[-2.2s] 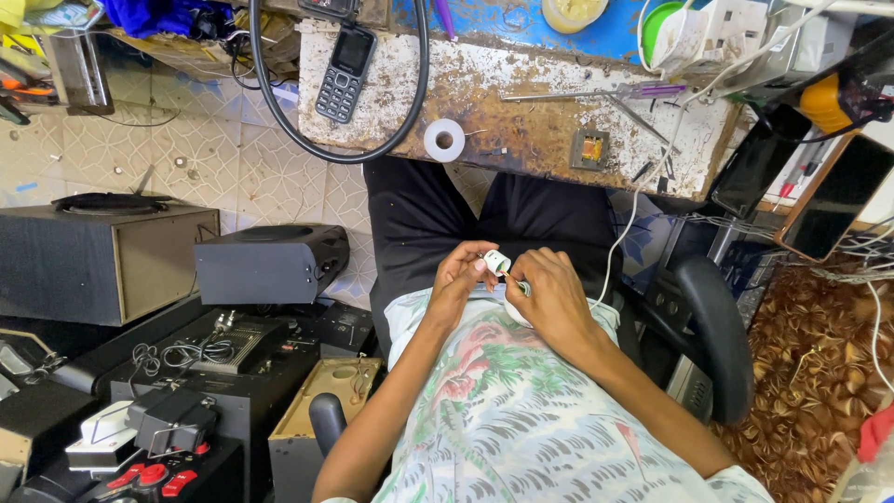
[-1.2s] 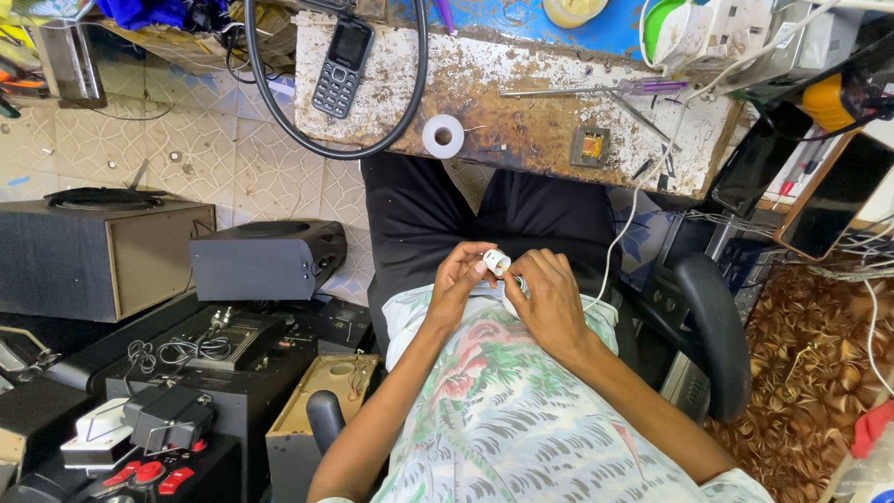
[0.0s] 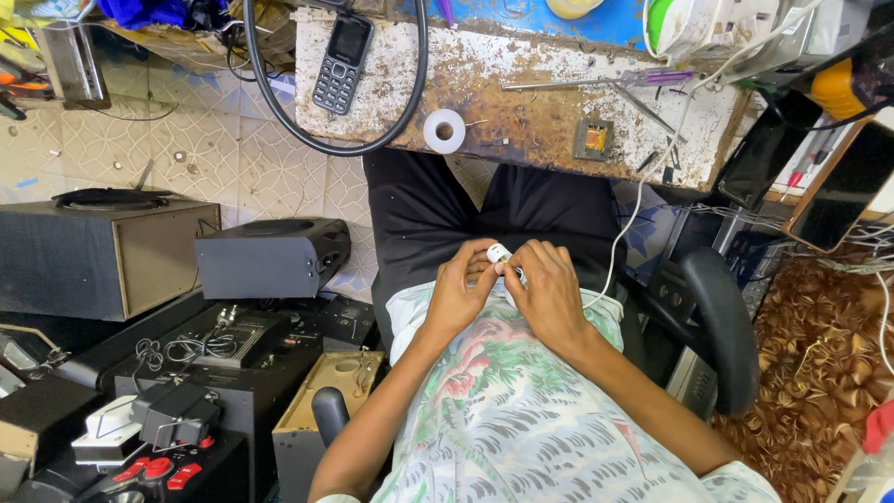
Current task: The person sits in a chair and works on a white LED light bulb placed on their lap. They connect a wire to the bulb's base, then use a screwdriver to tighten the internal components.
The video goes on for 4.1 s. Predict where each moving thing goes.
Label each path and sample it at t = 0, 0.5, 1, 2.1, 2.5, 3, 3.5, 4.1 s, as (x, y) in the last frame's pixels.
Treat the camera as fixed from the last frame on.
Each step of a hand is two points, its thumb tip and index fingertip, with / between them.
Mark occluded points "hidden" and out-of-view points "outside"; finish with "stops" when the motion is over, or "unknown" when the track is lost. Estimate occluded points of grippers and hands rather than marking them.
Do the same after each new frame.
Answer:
white LED bulb with wired base cap: (508, 270) (508, 267) (504, 268) (509, 279) (441, 231) (137, 260) outside outside
left hand: (498, 265)/(495, 241) (499, 262)/(504, 245) (497, 263)/(502, 247) (481, 263)/(488, 247) (391, 216)/(399, 200) outside outside outside
right hand: (505, 267)/(514, 273) (504, 271)/(513, 275) (504, 274)/(513, 277) (494, 277)/(497, 264) (453, 188)/(440, 187) (154, 164)/(197, 213) outside outside

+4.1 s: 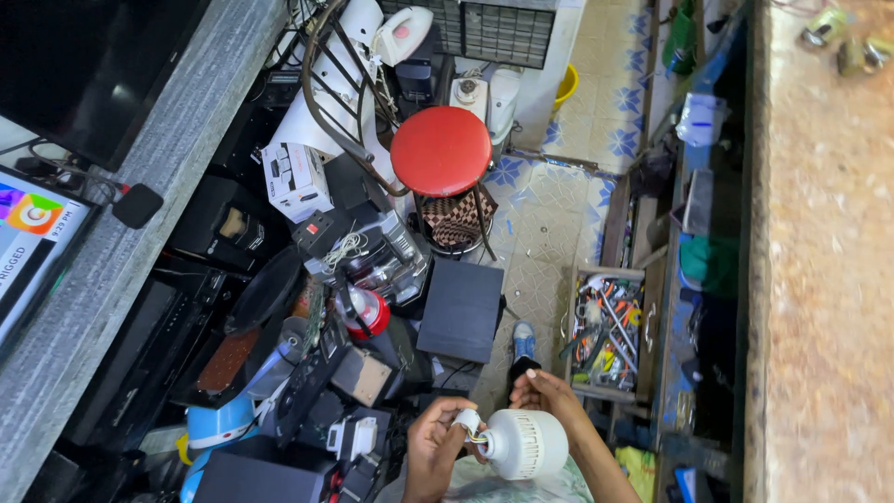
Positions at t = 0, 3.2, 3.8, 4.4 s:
white LED bulb with wired base cap: (524, 443) (530, 266) (532, 253) (519, 382)
small orange packet: hidden outside (634, 24) hidden
left hand: (468, 416)/(476, 405) (491, 283)/(487, 278) (483, 254)/(487, 240) (488, 352)/(500, 334)
right hand: (530, 368)/(518, 383) outside (639, 30)/(633, 44) outside

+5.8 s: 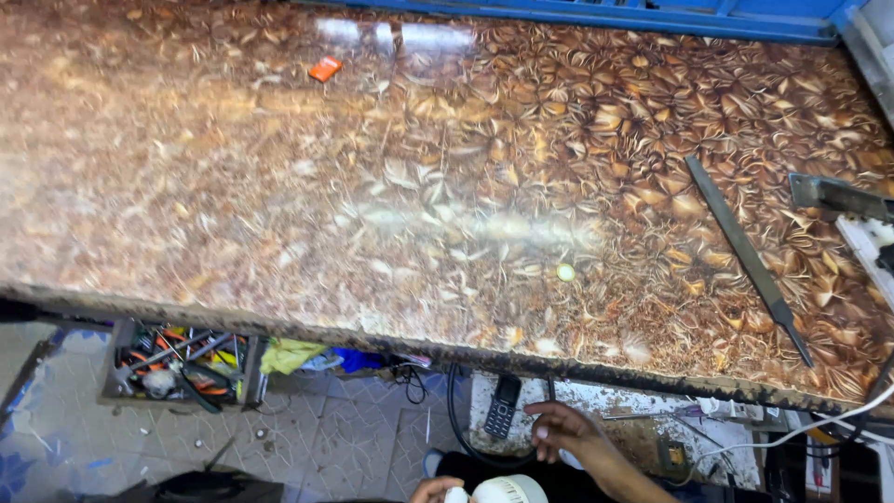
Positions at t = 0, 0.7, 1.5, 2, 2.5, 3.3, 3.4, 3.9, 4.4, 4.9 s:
right hand: (538, 429)/(526, 409) outside outside outside outside outside outside outside outside outside

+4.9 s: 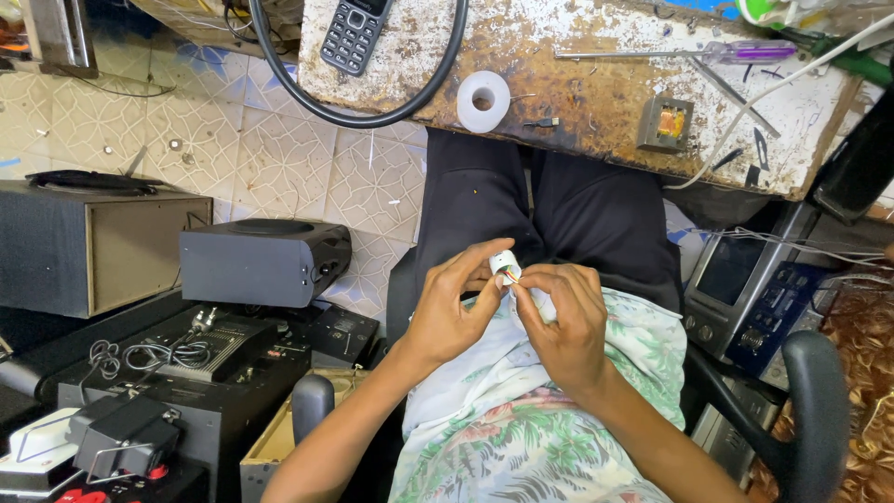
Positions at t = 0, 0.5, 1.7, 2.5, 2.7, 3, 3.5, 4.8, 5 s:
purple-handled screwdriver: (690, 53) (690, 53) (690, 53) (690, 53) (690, 53) (690, 53) (690, 53) (717, 87) (739, 116)
left hand: (496, 278)/(509, 244) (507, 288)/(519, 248) (493, 279)/(506, 250) (490, 279)/(504, 254) (489, 277)/(501, 253) (488, 277)/(499, 252) (501, 268)/(516, 239) (494, 235)/(515, 216) (492, 232)/(508, 201)
right hand: (514, 282)/(519, 285) (520, 284)/(526, 287) (502, 289)/(507, 292) (503, 292)/(508, 297) (502, 290)/(507, 293) (501, 289)/(506, 292) (522, 284)/(525, 282) (797, 119)/(804, 88) (803, 161)/(817, 137)

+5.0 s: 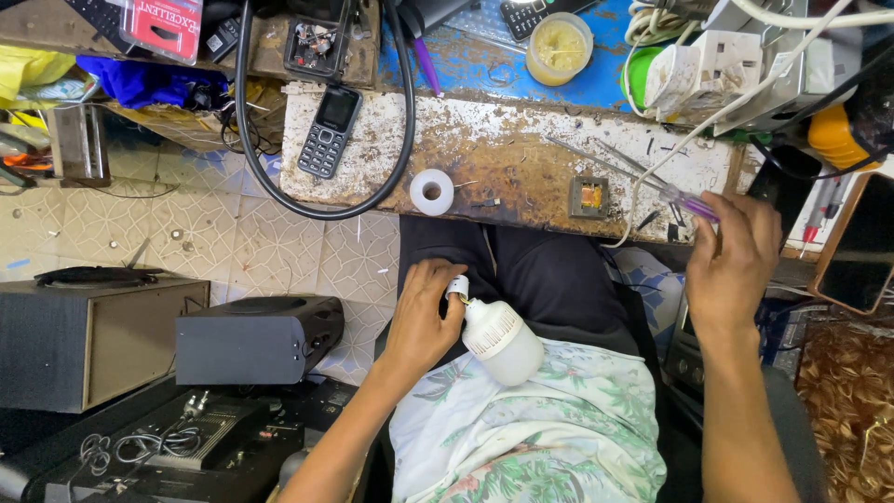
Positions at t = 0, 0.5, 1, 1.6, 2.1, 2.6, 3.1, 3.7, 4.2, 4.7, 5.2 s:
white LED bulb with wired base cap: (499, 340) (497, 332) (498, 309) (498, 309) (498, 309) (498, 309) (498, 309) (498, 309) (498, 309) (504, 306) (507, 325)
purple-handled screwdriver: (645, 182) (736, 239) (686, 300) (609, 308) (600, 309) (596, 310) (576, 307) (580, 307) (572, 294) (552, 280) (577, 287)
left hand: (452, 295)/(464, 266) (451, 276)/(452, 241) (481, 278)/(493, 265) (489, 290)/(506, 282) (477, 283)/(494, 278) (470, 279)/(486, 274) (452, 265)/(467, 260) (454, 264)/(467, 260) (471, 265)/(480, 258) (503, 251)/(478, 243) (499, 273)/(485, 258)
right hand: (705, 213)/(710, 194) (792, 291)/(801, 267) (756, 331)/(757, 301) (683, 331)/(674, 306) (669, 337)/(661, 308) (666, 339)/(656, 308) (644, 348)/(637, 308) (648, 344)/(646, 307) (607, 326)/(604, 303) (551, 317)/(553, 303) (553, 314)/(541, 307)

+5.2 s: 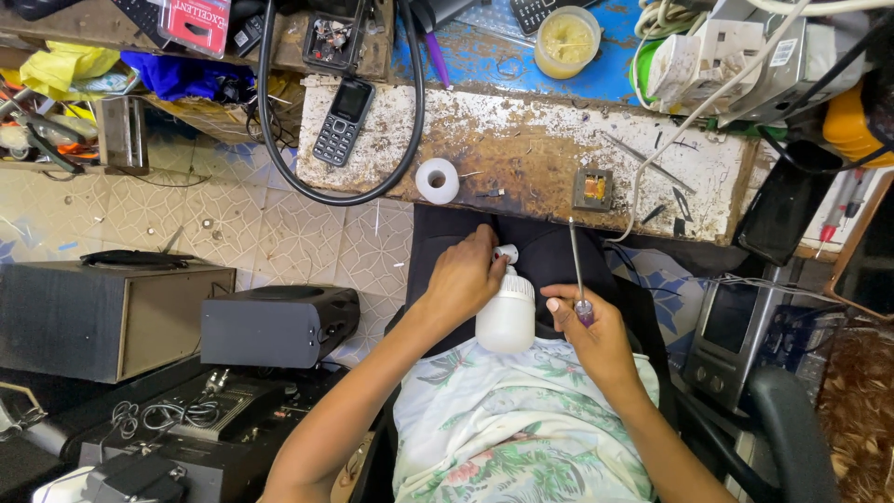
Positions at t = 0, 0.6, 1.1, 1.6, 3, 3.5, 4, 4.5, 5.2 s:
white LED bulb with wired base cap: (506, 310) (514, 354) (488, 365) (488, 365) (487, 369) (491, 371) (482, 365) (480, 358) (480, 355)
purple-handled screwdriver: (578, 277) (549, 289) (497, 309) (490, 316) (479, 308) (480, 288) (470, 278) (462, 288) (452, 286)
left hand: (502, 261)/(490, 246) (480, 302)/(487, 289) (466, 311)/(477, 291) (469, 313)/(479, 285) (466, 320)/(473, 296) (477, 322)/(474, 295) (472, 321)/(466, 293) (472, 318)/(466, 286) (468, 314)/(465, 284)
right hand: (554, 303)/(542, 296) (530, 316)/(519, 301) (496, 328)/(487, 319) (489, 329)/(487, 317) (489, 329)/(484, 318) (501, 324)/(500, 328) (490, 319)/(494, 326) (486, 323)/(486, 325) (481, 318)/(486, 321)

